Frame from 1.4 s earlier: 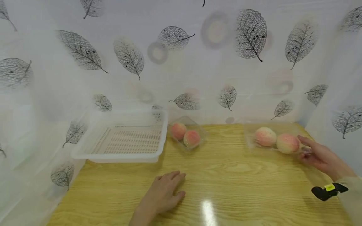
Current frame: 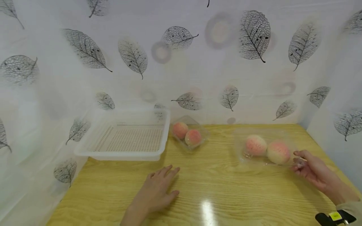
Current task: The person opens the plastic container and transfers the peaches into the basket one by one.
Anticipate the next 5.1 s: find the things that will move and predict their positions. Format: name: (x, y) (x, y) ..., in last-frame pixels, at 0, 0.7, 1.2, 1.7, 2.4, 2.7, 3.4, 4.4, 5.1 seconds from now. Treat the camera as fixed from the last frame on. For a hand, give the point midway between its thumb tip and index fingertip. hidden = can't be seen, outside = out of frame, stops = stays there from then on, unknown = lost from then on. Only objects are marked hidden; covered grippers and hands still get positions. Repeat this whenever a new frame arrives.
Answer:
large clear plastic clamshell container: (265, 148) (249, 158) (234, 165) (222, 168) (217, 170) (218, 170) (219, 169) (226, 171) (239, 175)
pale yellow-pink peach: (256, 146) (240, 155) (225, 165) (215, 163) (210, 169) (211, 168) (213, 168) (217, 170) (230, 171)
left hand: (179, 180) (177, 180) (182, 181) (184, 181) (187, 182) (189, 181) (195, 193) (200, 196) (205, 187)
right hand: (297, 154) (284, 166) (268, 174) (253, 174) (244, 168) (235, 171) (224, 181) (230, 155) (247, 163)

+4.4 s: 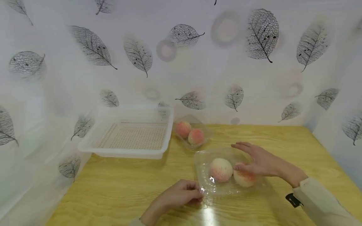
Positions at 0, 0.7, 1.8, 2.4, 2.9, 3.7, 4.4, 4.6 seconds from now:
large clear plastic clamshell container: (229, 171) (243, 177) (244, 178) (246, 176) (245, 176) (240, 164) stops
pale yellow-pink peach: (221, 170) (233, 172) (239, 171) hidden hidden (237, 157) stops
left hand: (202, 196) (208, 187) (218, 174) (218, 175) (216, 175) (210, 165) (207, 153) (206, 150)
right hand: (234, 156) (251, 164) (230, 168) (229, 170) (231, 173) (239, 175) (233, 176) (232, 177)

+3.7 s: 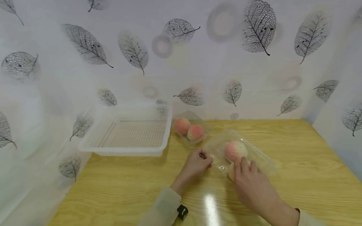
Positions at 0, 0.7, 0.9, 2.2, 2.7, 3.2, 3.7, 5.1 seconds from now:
large clear plastic clamshell container: (239, 159) (237, 159) (237, 158) (239, 162) (239, 163) (235, 164) stops
pale yellow-pink peach: (236, 152) (235, 152) (235, 153) (234, 157) (235, 158) (234, 157) (231, 158) (230, 155)
left hand: (209, 161) (206, 149) (205, 147) (208, 159) (215, 168) (209, 159) (211, 161) (209, 156)
right hand: (238, 170) (232, 172) (231, 172) (232, 175) (242, 181) (257, 170) (268, 158) (300, 156)

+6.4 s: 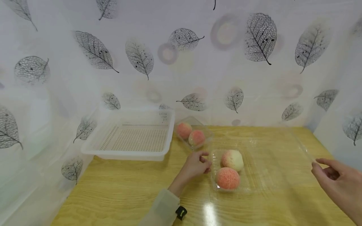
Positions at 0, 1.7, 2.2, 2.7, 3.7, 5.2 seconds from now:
left hand: (210, 159) (211, 161) (211, 161) (211, 161) (183, 162) (136, 155)

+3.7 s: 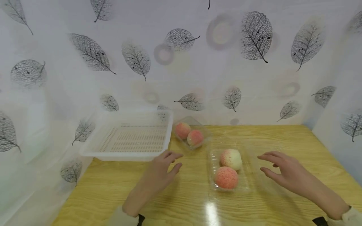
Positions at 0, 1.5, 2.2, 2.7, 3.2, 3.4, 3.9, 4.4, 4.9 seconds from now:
pale yellow-pink peach: (230, 159) (229, 159) (228, 153) (215, 141) (196, 137) (194, 137) (184, 135) (174, 131) (160, 132)
left hand: (181, 162) (135, 156) (131, 156) stops
right hand: (259, 165) (225, 162) (223, 154) (211, 142) (196, 138) (191, 138) (181, 137) (170, 133) (156, 133)

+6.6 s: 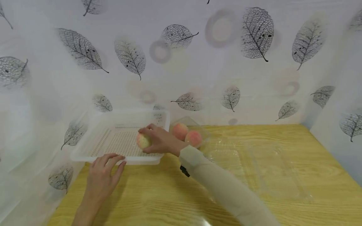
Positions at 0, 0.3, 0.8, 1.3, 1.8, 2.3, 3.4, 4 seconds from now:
pale yellow-pink peach: (145, 141) (144, 142) (142, 145) (144, 148) stops

